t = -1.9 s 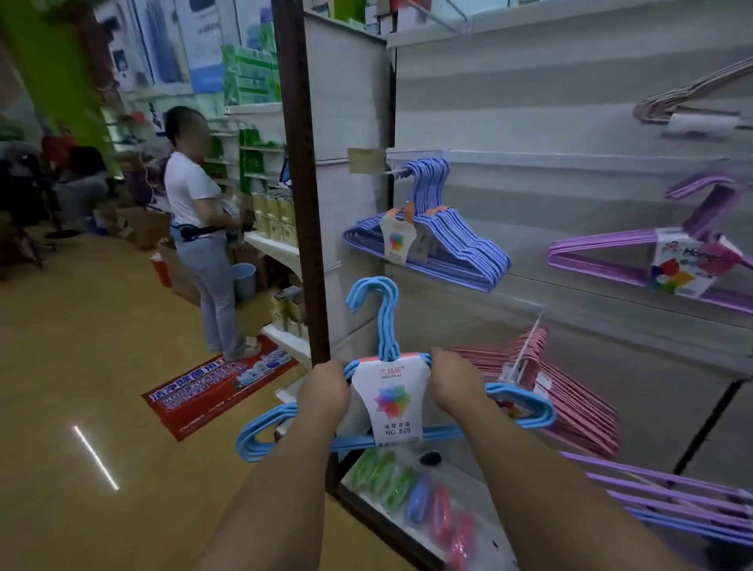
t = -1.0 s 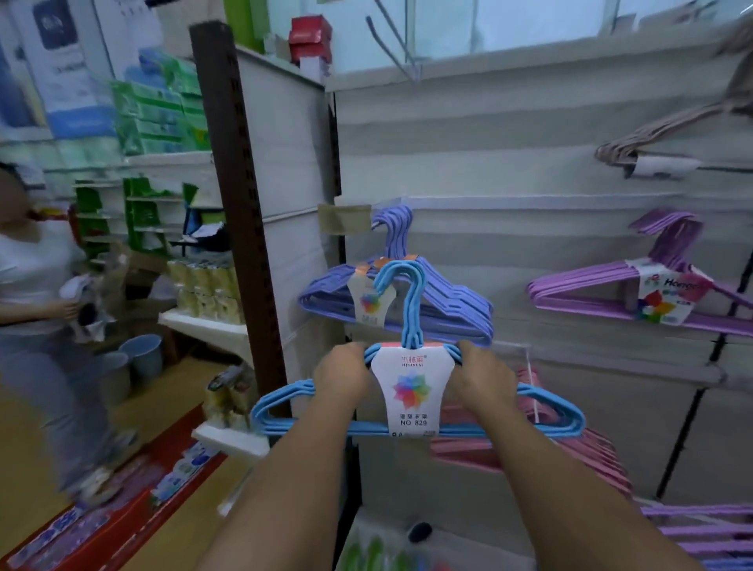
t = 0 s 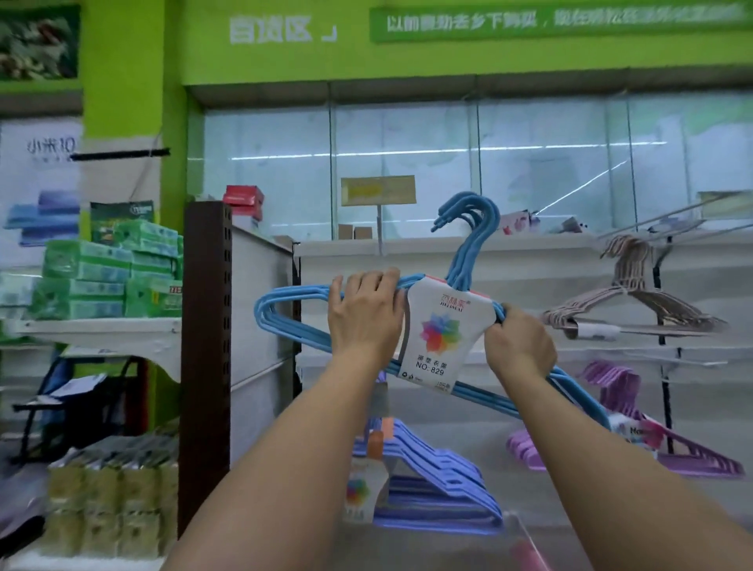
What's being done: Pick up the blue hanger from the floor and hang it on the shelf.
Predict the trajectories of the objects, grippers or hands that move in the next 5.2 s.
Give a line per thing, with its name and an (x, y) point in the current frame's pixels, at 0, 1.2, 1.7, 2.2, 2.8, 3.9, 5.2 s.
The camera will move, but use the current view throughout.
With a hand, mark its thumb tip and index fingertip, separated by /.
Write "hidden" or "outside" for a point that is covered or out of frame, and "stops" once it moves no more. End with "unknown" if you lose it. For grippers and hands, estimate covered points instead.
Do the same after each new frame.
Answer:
light blue hanger bundle: (440, 334) (376, 325) (381, 329) (383, 331) (392, 317) (566, 384) outside
left hand: (398, 287)/(393, 269) (337, 296)/(337, 288) (345, 302)/(345, 292) (348, 307)/(343, 299) (353, 291)/(353, 284) (505, 318)/(509, 301) outside
right hand: (503, 322)/(493, 321) (425, 301)/(415, 304) (415, 305)/(417, 305) (408, 300)/(417, 303) (425, 289)/(427, 301) (630, 354)/(639, 371) outside

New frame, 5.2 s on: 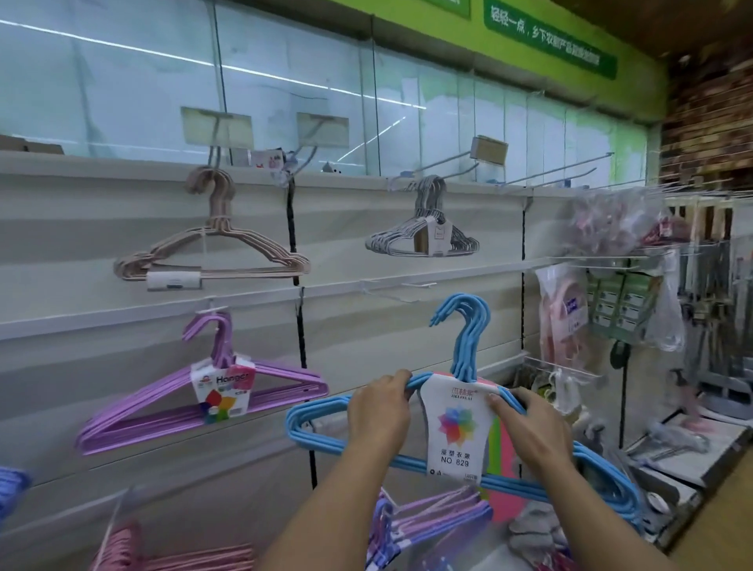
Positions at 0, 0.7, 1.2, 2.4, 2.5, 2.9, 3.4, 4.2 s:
light blue hanger bundle: (456, 426) (445, 363) (420, 351) (398, 363) stops
left hand: (409, 377)/(411, 371) (406, 337)/(407, 333) (385, 350)/(387, 334) (359, 359)/(357, 339) (361, 366)/(356, 340) (372, 376)/(358, 347) (411, 405)/(394, 388) (682, 501)/(658, 483)
right hand: (491, 392)/(496, 402) (462, 341)/(466, 347) (433, 330)/(434, 334) (409, 340)/(408, 341) (408, 340)/(407, 340) (418, 344)/(418, 336) (460, 397)/(464, 389) outside

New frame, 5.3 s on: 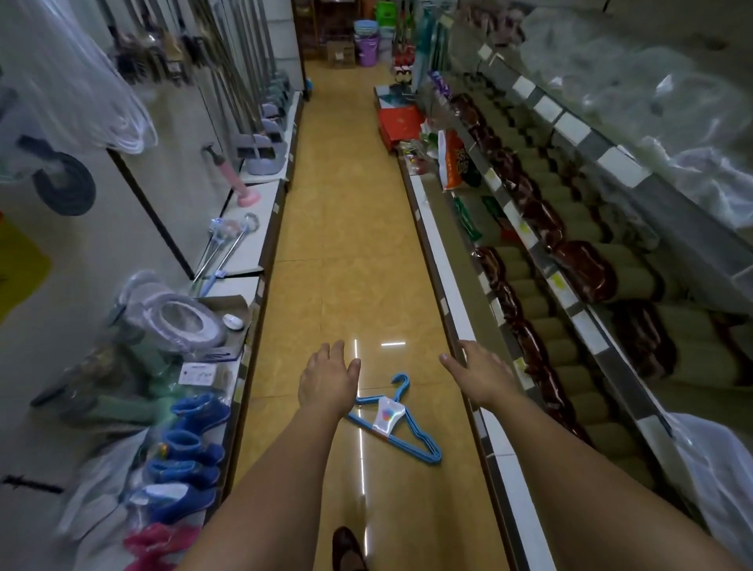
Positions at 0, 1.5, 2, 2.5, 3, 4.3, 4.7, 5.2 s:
light blue hanger bundle: (388, 416) (387, 411) (387, 418) (388, 407) (383, 348) (247, 351) (100, 566) hidden
left hand: (354, 354)/(337, 335) (374, 396)/(369, 382) (367, 400)/(368, 397) (363, 392)/(369, 386) (353, 342)/(362, 332) (170, 377)/(172, 360) outside unknown
right hand: (440, 352)/(459, 338) (404, 407)/(415, 400) (409, 418)/(410, 416) (408, 402)/(408, 402) (411, 336)/(408, 334) (274, 295)/(264, 297) (128, 450)/(109, 441) unknown

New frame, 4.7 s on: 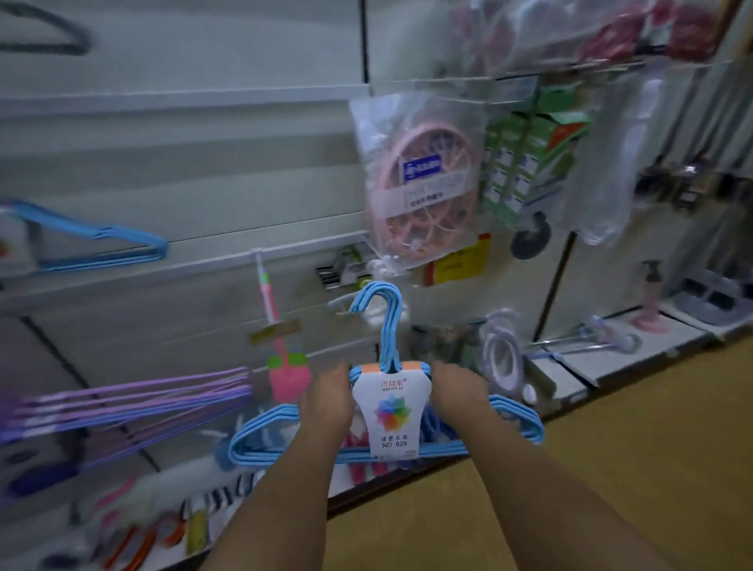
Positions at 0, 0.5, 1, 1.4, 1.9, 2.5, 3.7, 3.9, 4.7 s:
light blue hanger bundle: hidden (26, 231) (26, 231) (26, 231) (26, 231) (26, 231) (9, 230) stops
light blue hanger bundle: (393, 412) (165, 418) (31, 366) (29, 279) outside outside outside outside (5, 253)
left hand: (345, 384)/(354, 375) (70, 412)/(86, 391) outside outside outside outside outside outside outside
right hand: (440, 386)/(437, 374) (210, 373)/(213, 369) (83, 314)/(87, 310) (82, 239)/(85, 237) (44, 209)/(41, 211) (32, 230)/(33, 225) outside outside outside

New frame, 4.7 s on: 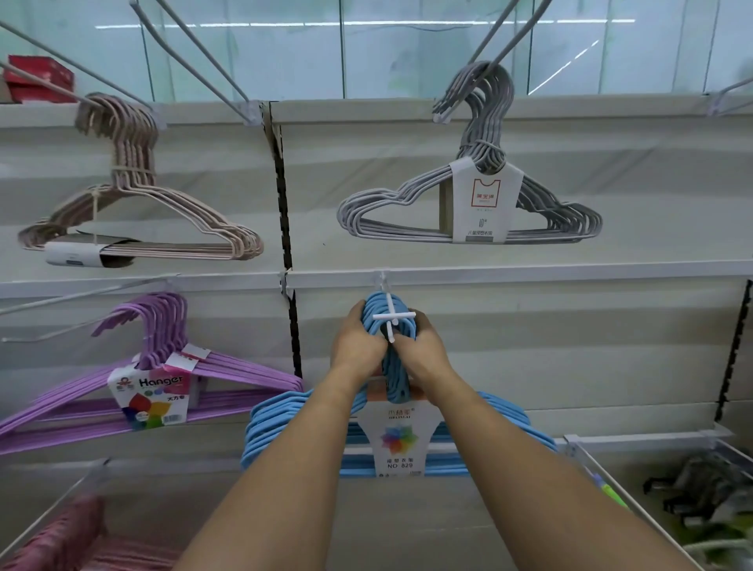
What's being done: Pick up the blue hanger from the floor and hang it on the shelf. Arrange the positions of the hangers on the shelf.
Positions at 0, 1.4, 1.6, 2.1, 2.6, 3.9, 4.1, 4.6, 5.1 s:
purple hanger bundle: (153, 393) (153, 393) (153, 393) (147, 394) (175, 392) (173, 402) (174, 401) (176, 396) (162, 393)
left hand: (385, 338)/(381, 304) (179, 467)/(165, 442) (108, 454)/(105, 430) (77, 401)/(76, 372) (130, 370)/(124, 350) (126, 366)/(136, 353) (127, 365)/(138, 353) (125, 366)/(137, 352) (76, 390)/(86, 367)
right hand: (385, 333)/(390, 316) (280, 459)/(314, 424) (218, 440)/(257, 416) (143, 391)/(195, 378) (149, 369)/(205, 343) (139, 378)/(197, 345) (139, 378)/(198, 344) (144, 374)/(203, 347) (121, 386)/(182, 352)

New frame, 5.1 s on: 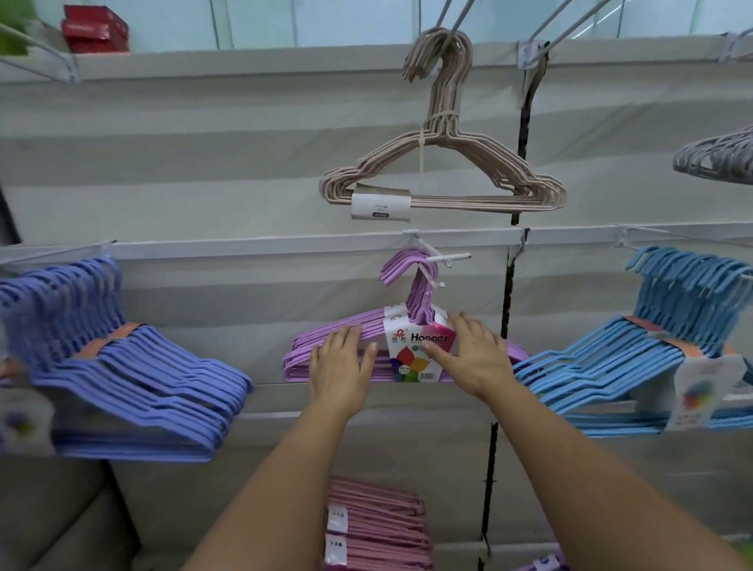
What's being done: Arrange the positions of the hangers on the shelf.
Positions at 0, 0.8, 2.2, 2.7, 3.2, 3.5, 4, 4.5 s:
periwinkle hanger bundle: (77, 394) (77, 394) (31, 403) (15, 406) (19, 409) (19, 405) (30, 413) (30, 413)
left hand: (370, 342)/(355, 321) (67, 389)/(45, 366) (6, 342)/(14, 353) (19, 306)/(25, 278) (13, 332)/(12, 349) outside (83, 563)/(92, 511) (240, 563)/(241, 505)
right hand: (421, 338)/(448, 307) (169, 390)/(206, 359) (34, 338)/(99, 333) unknown

